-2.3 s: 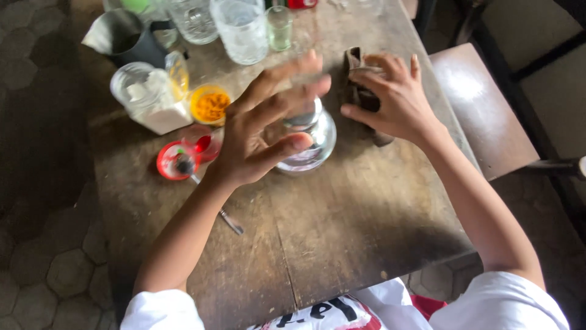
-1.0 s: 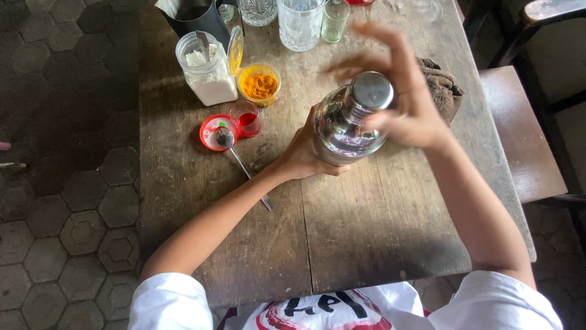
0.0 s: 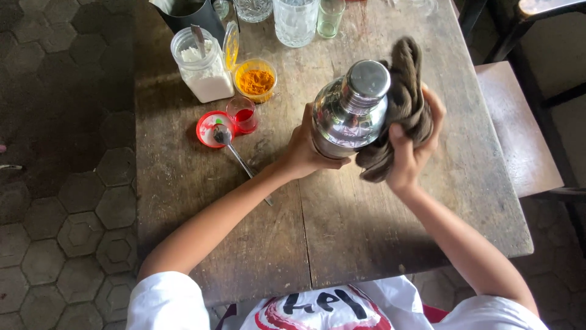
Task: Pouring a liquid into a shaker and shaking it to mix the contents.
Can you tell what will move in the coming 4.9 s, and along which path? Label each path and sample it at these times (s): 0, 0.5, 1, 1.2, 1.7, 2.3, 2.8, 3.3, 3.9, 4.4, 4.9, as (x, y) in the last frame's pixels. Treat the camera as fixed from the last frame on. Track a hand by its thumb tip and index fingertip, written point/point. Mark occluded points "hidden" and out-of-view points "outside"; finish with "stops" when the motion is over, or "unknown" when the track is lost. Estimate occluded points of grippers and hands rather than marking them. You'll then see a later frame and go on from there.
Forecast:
stainless steel cocktail shaker: (349, 112) (348, 115) (358, 113) (358, 112) (368, 116) (370, 116) (370, 116) (346, 108) (349, 107) (346, 107) (357, 126)
brown cloth: (403, 110) (406, 89) (414, 92) (415, 92) (414, 89) (419, 93) (432, 87) (405, 91) (403, 93) (396, 99) (367, 76)
left hand: (350, 162)/(329, 108) (354, 162)/(308, 112) (338, 164)/(345, 93) (349, 167)/(319, 88) (350, 166)/(342, 85) (326, 55)/(371, 43) (362, 173)/(336, 101) (344, 160)/(343, 102) (353, 160)/(336, 96) (361, 150)/(309, 102) (344, 175)/(350, 124)
right hand: (395, 124)/(426, 89) (407, 104)/(419, 63) (415, 106)/(418, 65) (417, 106)/(422, 64) (419, 101)/(416, 62) (424, 107)/(425, 64) (438, 101)/(450, 59) (409, 106)/(410, 63) (400, 106)/(408, 60) (396, 117)/(403, 70) (391, 83)/(353, 70)

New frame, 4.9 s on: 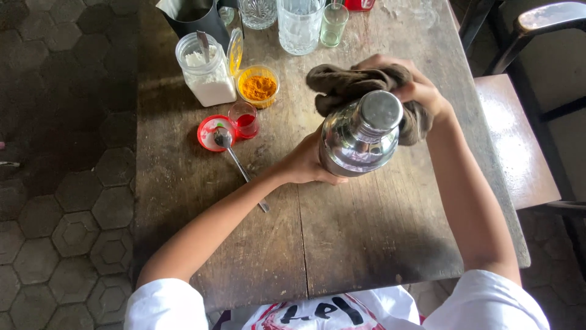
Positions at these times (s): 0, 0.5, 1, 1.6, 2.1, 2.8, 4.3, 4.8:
stainless steel cocktail shaker: (359, 135) (360, 132) (358, 130) (383, 115) (376, 117) (374, 136) (398, 161) (398, 166)
brown cloth: (371, 87) (428, 101) (439, 114) stops
left hand: (345, 183)/(352, 133) (349, 181)/(343, 119) (349, 182)/(345, 127) (347, 179)/(346, 138) (360, 184)/(352, 125) (403, 129)/(408, 94) (352, 73)/(367, 81) (351, 68)/(361, 80)
right hand: (395, 95)/(357, 80) (419, 91)/(418, 60) (343, 181)/(400, 80) (378, 148)/(441, 74) (370, 157)/(414, 75) (351, 167)/(390, 97) (362, 181)/(449, 124) (361, 181)/(428, 103)

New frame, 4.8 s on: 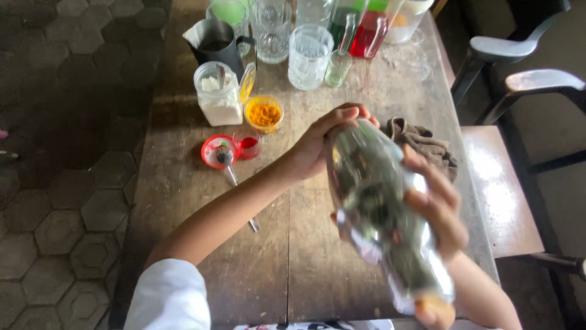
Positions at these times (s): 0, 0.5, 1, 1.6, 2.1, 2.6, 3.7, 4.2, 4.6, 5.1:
stainless steel cocktail shaker: (383, 206) (367, 176) (354, 189) (353, 185) (339, 200) (339, 159) (345, 185) (346, 199) (341, 189) (349, 205)
left hand: (348, 116)/(357, 126) (346, 128)/(351, 137) (350, 117)/(358, 127) (347, 113)/(352, 122) (337, 118)/(347, 123) (333, 129)/(339, 125) (328, 116)/(342, 116) (338, 111)/(350, 112) (327, 118)/(338, 121) (342, 114)/(355, 111)
right hand: (348, 216)/(410, 156) (348, 202)/(392, 182) (349, 200)/(381, 141) (388, 198)/(386, 129) (336, 210)/(342, 191) (345, 211)/(345, 151) (349, 196)/(361, 156) (335, 198)/(362, 142) (356, 245)/(350, 197) (368, 239)/(363, 173)

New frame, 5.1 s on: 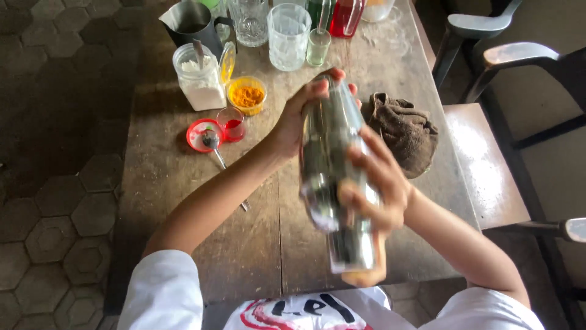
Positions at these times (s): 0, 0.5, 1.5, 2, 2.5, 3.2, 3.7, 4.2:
stainless steel cocktail shaker: (337, 170) (340, 137) (323, 178) (333, 176) (332, 141) (331, 191) (331, 195) (340, 158)
left hand: (325, 83)/(338, 81) (315, 94)/(324, 96) (317, 103)/(326, 104) (319, 91)/(328, 95) (314, 92)/(318, 100) (312, 98)/(327, 101) (317, 108)/(325, 110) (312, 110)/(318, 114)
right hand: (355, 196)/(347, 135) (324, 165)/(353, 134) (335, 228)/(328, 222) (344, 176)/(344, 141) (342, 183)/(339, 139) (342, 241)/(326, 197) (343, 257)/(340, 231) (364, 215)/(343, 148)

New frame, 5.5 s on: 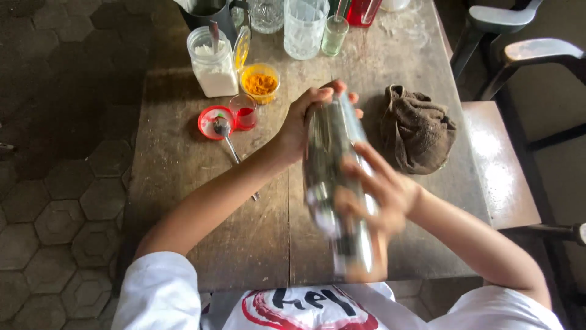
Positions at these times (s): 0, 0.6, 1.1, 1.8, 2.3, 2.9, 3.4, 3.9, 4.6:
stainless steel cocktail shaker: (341, 182) (345, 170) (350, 183) (339, 143) (344, 164) (345, 160) (353, 191) (350, 163) (365, 186)
left hand: (332, 86)/(342, 90) (337, 85)/(346, 86) (335, 87)/(345, 90) (334, 88)/(341, 91) (338, 81)/(343, 86) (337, 87)/(341, 94) (344, 86)/(351, 95) (340, 86)/(348, 92) (360, 81)/(372, 87)
right hand: (348, 197)/(345, 201) (343, 186)/(327, 150) (384, 238)/(347, 176) (376, 204)/(339, 132) (373, 227)/(344, 168) (377, 218)/(347, 165) (366, 233)/(353, 212) (347, 184)/(352, 154) (406, 206)/(375, 153)

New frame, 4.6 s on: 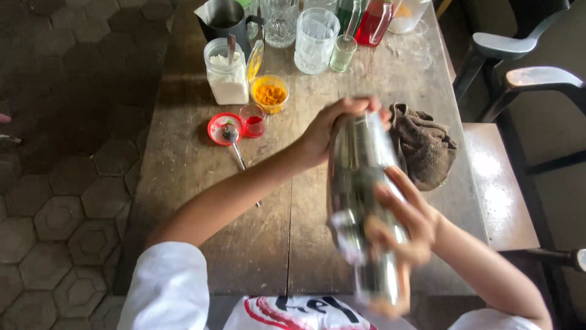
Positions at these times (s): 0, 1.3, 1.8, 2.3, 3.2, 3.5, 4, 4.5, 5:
stainless steel cocktail shaker: (366, 202) (353, 152) (339, 167) (352, 198) (345, 202) (344, 199) (350, 191) (351, 149) (346, 176)
left hand: (365, 102)/(376, 109) (341, 99)/(347, 102) (337, 97)/(346, 99) (347, 96)/(355, 100) (339, 108)/(349, 110) (341, 102)/(352, 106) (343, 101)/(354, 103) (335, 101)/(343, 107) (341, 109)/(353, 112)
right hand: (405, 223)/(376, 170) (370, 201)/(358, 141) (359, 226)/(357, 183) (374, 221)/(368, 157) (337, 230)/(348, 212) (349, 234)/(354, 227) (388, 227)/(353, 161) (377, 266)/(355, 219) (367, 233)/(351, 182)

